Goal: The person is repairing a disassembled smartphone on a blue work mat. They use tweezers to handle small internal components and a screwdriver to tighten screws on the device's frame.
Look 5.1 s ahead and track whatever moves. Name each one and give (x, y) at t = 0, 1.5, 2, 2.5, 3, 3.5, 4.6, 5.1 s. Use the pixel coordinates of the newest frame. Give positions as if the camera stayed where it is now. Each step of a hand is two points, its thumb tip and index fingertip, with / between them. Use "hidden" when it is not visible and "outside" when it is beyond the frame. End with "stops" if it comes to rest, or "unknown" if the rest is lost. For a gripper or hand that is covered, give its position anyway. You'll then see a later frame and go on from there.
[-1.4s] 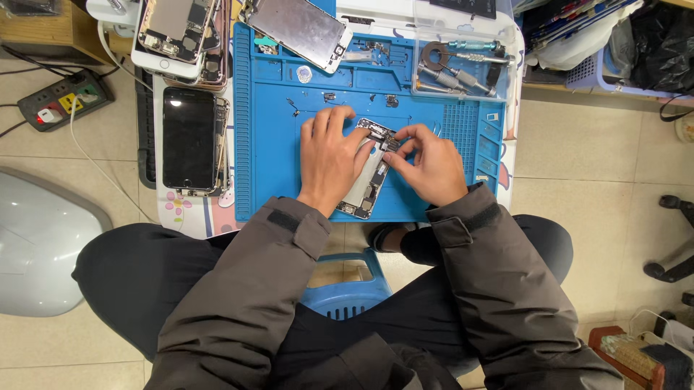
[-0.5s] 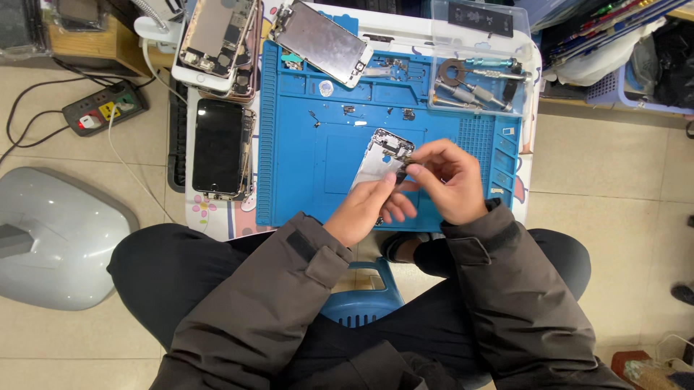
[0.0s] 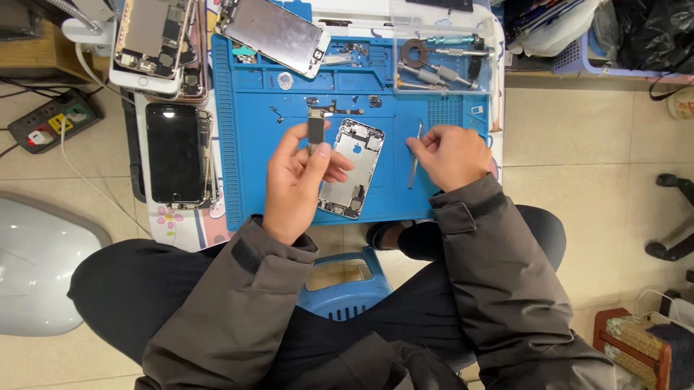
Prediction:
phone logic board: (317, 132) (158, 96) (263, 136) (319, 163) (315, 165) (312, 166) (311, 169) (316, 170)
curved metal tweezers: (415, 156) (258, 118) (375, 156) (376, 172) (370, 174) (390, 157) (375, 169) (375, 168)
small black flex cable: (276, 114) (276, 114) (373, 126) (357, 157) (352, 159) (355, 157) (355, 161) (361, 162)
left hand: (325, 148)/(329, 127) (167, 93)/(183, 91) (276, 130)/(277, 125) (346, 157)/(347, 153) (349, 164)/(344, 150) (352, 166)/(339, 150) (352, 166)/(337, 157) (358, 171)/(342, 156)
right hand: (416, 139)/(427, 151) (294, 104)/(302, 118) (396, 136)/(394, 133) (395, 170)/(386, 165) (391, 172)/(377, 169) (400, 156)/(393, 154) (384, 165)/(377, 165) (383, 165)/(379, 166)

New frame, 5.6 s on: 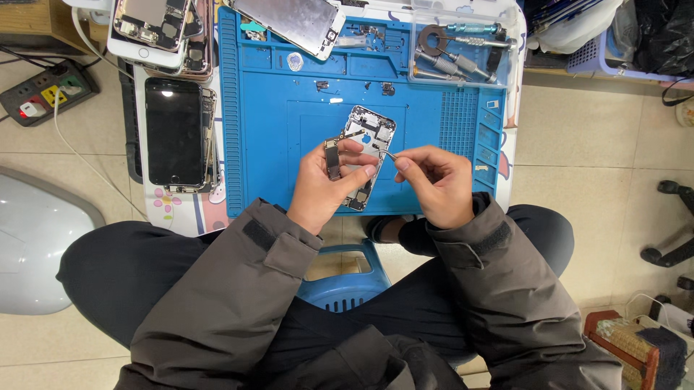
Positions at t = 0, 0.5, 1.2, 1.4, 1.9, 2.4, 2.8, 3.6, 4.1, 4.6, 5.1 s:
phone logic board: (333, 159) (334, 159) (330, 160) (335, 159) (358, 154) (370, 175) stops
curved metal tweezers: (398, 160) (393, 163) (394, 162) (403, 156) (393, 162) (392, 181) (385, 168) stops
small black flex cable: (376, 151) (372, 156) (372, 156) (364, 147) (362, 147) (361, 148) (362, 153) stops
left hand: (375, 171)/(361, 149) (375, 172)/(363, 150) (376, 165)/(361, 147) (364, 152)/(366, 157) (353, 148)/(369, 155) (360, 158)/(367, 149) (364, 164)/(370, 148) stops
right hand: (398, 156)/(391, 159) (393, 159)/(386, 162) (395, 159)/(389, 163) (405, 153)/(398, 157) (398, 160)/(390, 160) (393, 165)/(386, 166) (389, 164)/(384, 167) (385, 169)/(380, 173) stops

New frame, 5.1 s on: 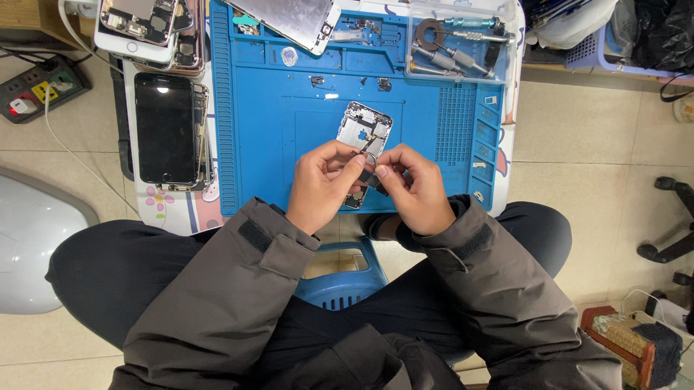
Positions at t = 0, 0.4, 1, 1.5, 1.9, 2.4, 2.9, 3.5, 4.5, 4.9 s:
phone logic board: (368, 177) (367, 178) (362, 177) (373, 196) (376, 201) (376, 203) (377, 204) (365, 204) (361, 197) (356, 198)
curved metal tweezers: (376, 164) (376, 164) (382, 165) (409, 159) (408, 168) (410, 170) (412, 170) (409, 169) (412, 167) (407, 172)
small black flex cable: (360, 153) (359, 154) (352, 150) (370, 169) stops
left hand: (364, 161)/(367, 155) (363, 161)/(367, 155) (357, 158)/(361, 156) (375, 177)/(379, 178) (376, 178)/(384, 180) (379, 180)/(384, 179) (380, 179)/(387, 175) (378, 177)/(381, 174) (369, 177)/(373, 178) (372, 180)/(375, 180)
right hand: (379, 168)/(376, 171) (379, 167)/(375, 171) (385, 166)/(379, 168) (391, 166)/(387, 148) (371, 169)/(372, 171) (374, 170)/(374, 175) (374, 167)/(376, 174) (377, 166)/(379, 173) (384, 162)/(383, 174) (375, 169)/(376, 176)

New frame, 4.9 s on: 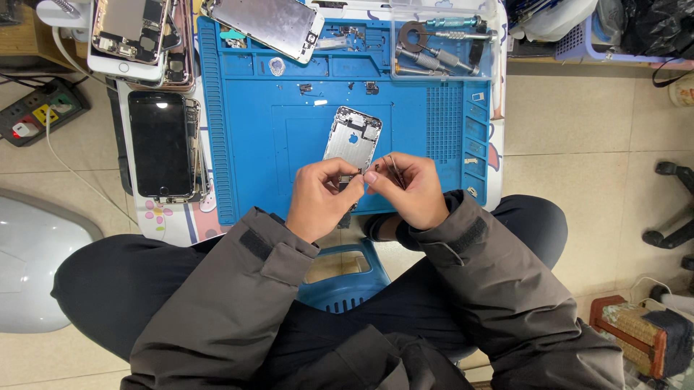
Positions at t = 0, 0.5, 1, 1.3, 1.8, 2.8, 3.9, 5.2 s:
phone logic board: (348, 199) (353, 201) (354, 200) (353, 202) (353, 177) (355, 175) (353, 194) (357, 191)
left hand: (362, 181)/(366, 181) (367, 175)/(372, 175) (365, 178)/(372, 166) (367, 178)/(373, 165) (364, 178)/(371, 163) (365, 176)/(369, 162) (359, 168)/(364, 162) (362, 173)/(368, 160)
right hand: (364, 171)/(366, 177) (369, 165)/(371, 175) (371, 161)/(372, 173) (368, 160)/(369, 169) (374, 163)/(375, 164) (368, 171)/(371, 167) (371, 164)/(374, 158) (368, 162)/(372, 165)

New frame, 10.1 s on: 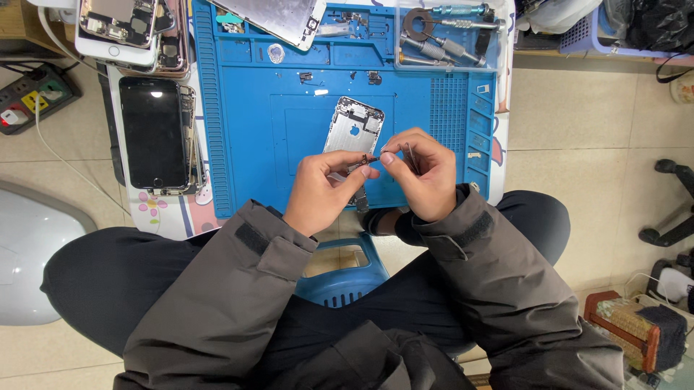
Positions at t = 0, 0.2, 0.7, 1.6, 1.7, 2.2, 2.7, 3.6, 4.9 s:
right hand: (383, 149)/(384, 153) (383, 150)/(385, 154) (378, 152)/(380, 158) (381, 152)/(384, 159) (377, 153)/(382, 159) (377, 154)/(384, 159) (377, 154)/(381, 160) (375, 153)/(379, 162) (372, 157)/(377, 163)

